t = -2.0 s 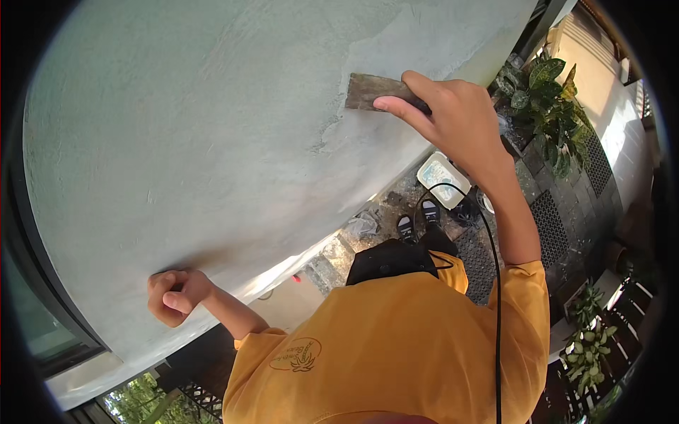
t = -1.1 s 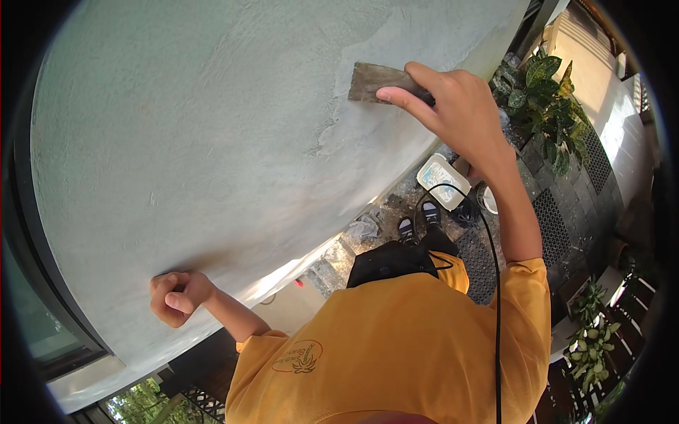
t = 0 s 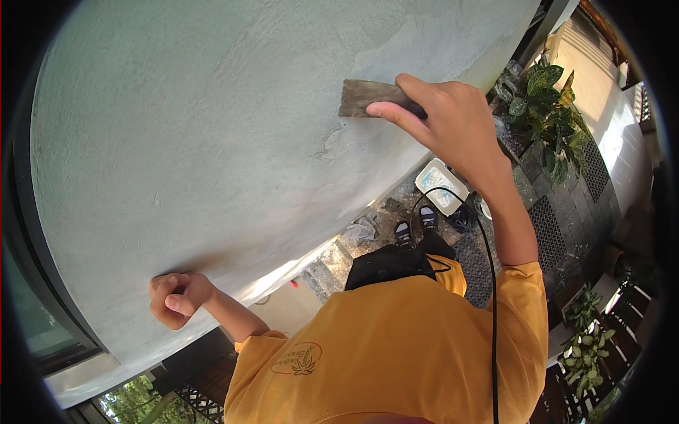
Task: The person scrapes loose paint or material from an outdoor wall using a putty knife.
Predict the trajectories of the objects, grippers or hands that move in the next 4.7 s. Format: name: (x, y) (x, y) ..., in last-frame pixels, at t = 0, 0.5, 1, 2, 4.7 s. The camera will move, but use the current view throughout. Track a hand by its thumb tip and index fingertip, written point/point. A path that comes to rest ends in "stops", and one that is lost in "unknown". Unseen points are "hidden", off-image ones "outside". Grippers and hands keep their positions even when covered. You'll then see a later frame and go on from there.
metal putty knife: (382, 96) (392, 91) (388, 91) (388, 93) (449, 132)
left hand: (164, 295)/(171, 281) (162, 295)/(169, 282) (165, 297)/(169, 279) (164, 298)/(169, 280) (167, 282)/(176, 268)
right hand: (379, 113)/(416, 102) (387, 109)/(426, 100) (381, 111)/(422, 100) (386, 108)/(427, 102) (458, 159)/(452, 139)

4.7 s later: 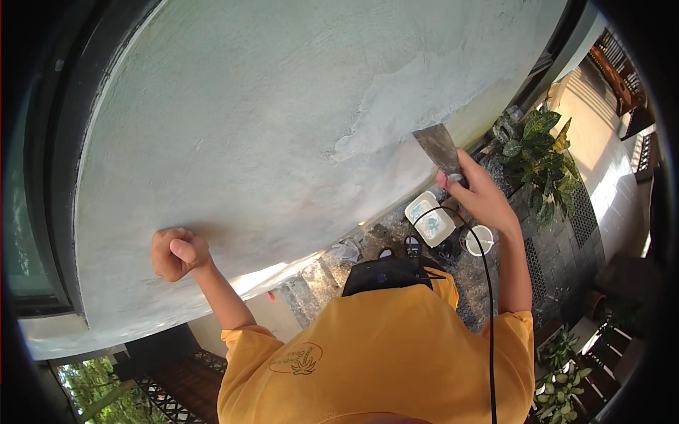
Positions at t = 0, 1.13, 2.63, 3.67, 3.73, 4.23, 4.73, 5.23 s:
metal putty knife: (442, 154) (371, 165) (374, 155) (374, 153) (371, 152) (371, 149) stops
left hand: (168, 237)/(177, 229) (142, 275)/(149, 266) (135, 270)/(145, 265) (136, 268)/(145, 261) (136, 267)/(146, 262) stops
right hand: (447, 177)/(444, 160) (385, 177)/(395, 189) (384, 165)/(405, 170) (380, 163)/(404, 168) (380, 163)/(403, 167) (384, 159)/(408, 159) (384, 156)/(407, 155) (379, 157)/(402, 154)

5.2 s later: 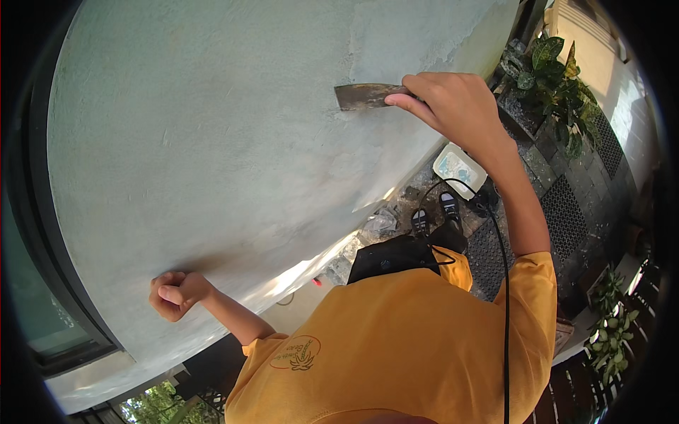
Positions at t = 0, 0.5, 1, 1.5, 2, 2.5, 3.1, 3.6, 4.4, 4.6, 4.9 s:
metal putty knife: (377, 95) (375, 123) (382, 115) (383, 110) (383, 109) (380, 110) (376, 107) (377, 109) (382, 113) (382, 113) (380, 120)
right hand: (391, 104)/(417, 97) (380, 131)/(401, 142) (384, 124)/(408, 136) (388, 118)/(413, 129) (389, 119)/(413, 131) (388, 120)/(411, 131) (385, 117)/(412, 128) (384, 120)/(409, 132) (389, 120)/(411, 134) (390, 122)/(413, 136) (387, 127)/(409, 138)

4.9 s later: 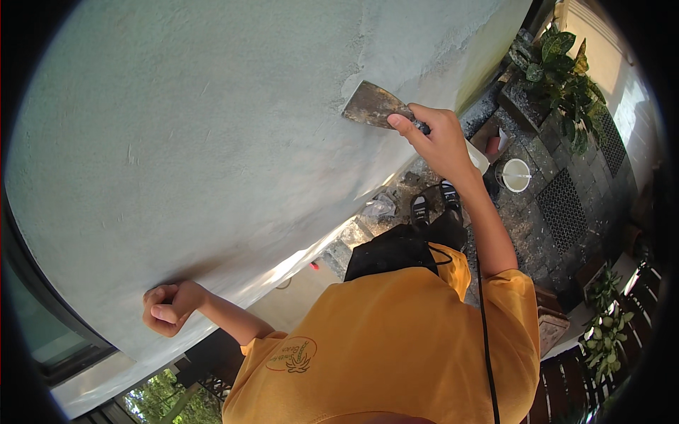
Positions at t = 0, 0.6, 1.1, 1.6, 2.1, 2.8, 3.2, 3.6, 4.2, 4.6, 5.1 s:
metal putty knife: (385, 110) (384, 103) (393, 102) (390, 95) (392, 94) (392, 92) (392, 101) (392, 100) (395, 97) (422, 91) (423, 126)
right hand: (393, 120)/(417, 131) (394, 113)/(425, 124) (398, 113)/(428, 122) (398, 110)/(431, 118) (403, 109)/(430, 110) (402, 107)/(430, 107) (402, 112)/(434, 115) (403, 113)/(434, 115) (403, 110)/(437, 115) (425, 124)/(423, 116) (433, 154)/(426, 111)

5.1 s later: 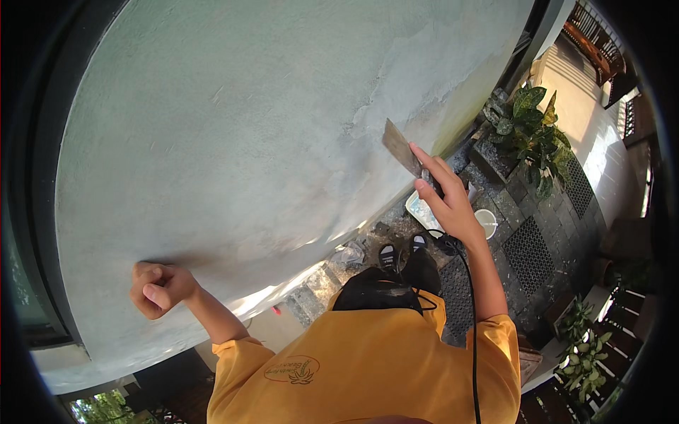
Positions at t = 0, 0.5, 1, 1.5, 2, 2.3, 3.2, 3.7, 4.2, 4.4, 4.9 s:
metal putty knife: (410, 158) (386, 138) (398, 136) (396, 131) (396, 123) (402, 120) (400, 116) (396, 119) (394, 119) (390, 118) (400, 103)
left hand: (146, 280)/(153, 270) (166, 253)/(172, 245) (160, 261)/(166, 252) (156, 275)/(164, 265) (148, 285)/(156, 274) (147, 282)/(157, 270) (146, 283)/(156, 270) (144, 282)/(155, 269) (145, 282)/(157, 270) (147, 275)/(159, 265) (155, 265)/(164, 257)
right hand: (416, 181)/(413, 146) (391, 159)/(390, 131) (401, 150)/(406, 130) (393, 130)/(405, 141) (379, 125)/(408, 134) (383, 123)/(412, 135) (383, 120)/(412, 133) (381, 120)/(409, 136) (381, 122)/(410, 137) (377, 123)/(407, 135) (389, 112)/(421, 111)

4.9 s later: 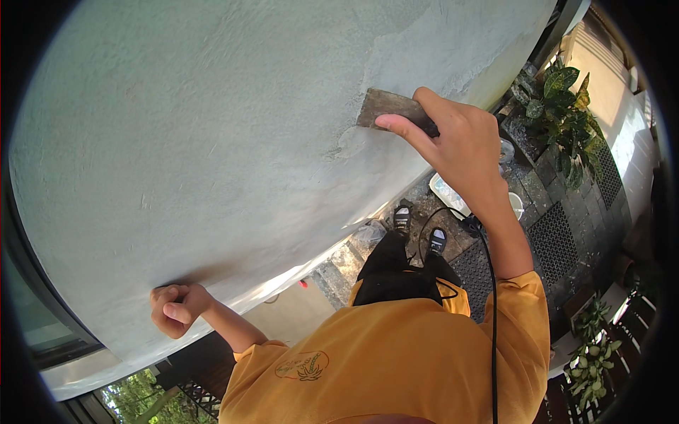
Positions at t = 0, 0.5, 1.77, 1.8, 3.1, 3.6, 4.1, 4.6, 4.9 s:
metal putty knife: (398, 111) (405, 95) (384, 95) (387, 97) (404, 88) (401, 86) (405, 87) (401, 88) (398, 92)
left hand: (160, 306)/(168, 293) (160, 299)/(168, 284) (161, 294)/(172, 281) stops
right hand: (382, 127)/(427, 119) (389, 115)/(434, 104) (379, 111)/(422, 93) (381, 112)/(424, 94) (389, 106)/(431, 96) (383, 109)/(427, 99) (386, 108)/(430, 95) (384, 109)/(432, 97) (382, 110)/(431, 102)

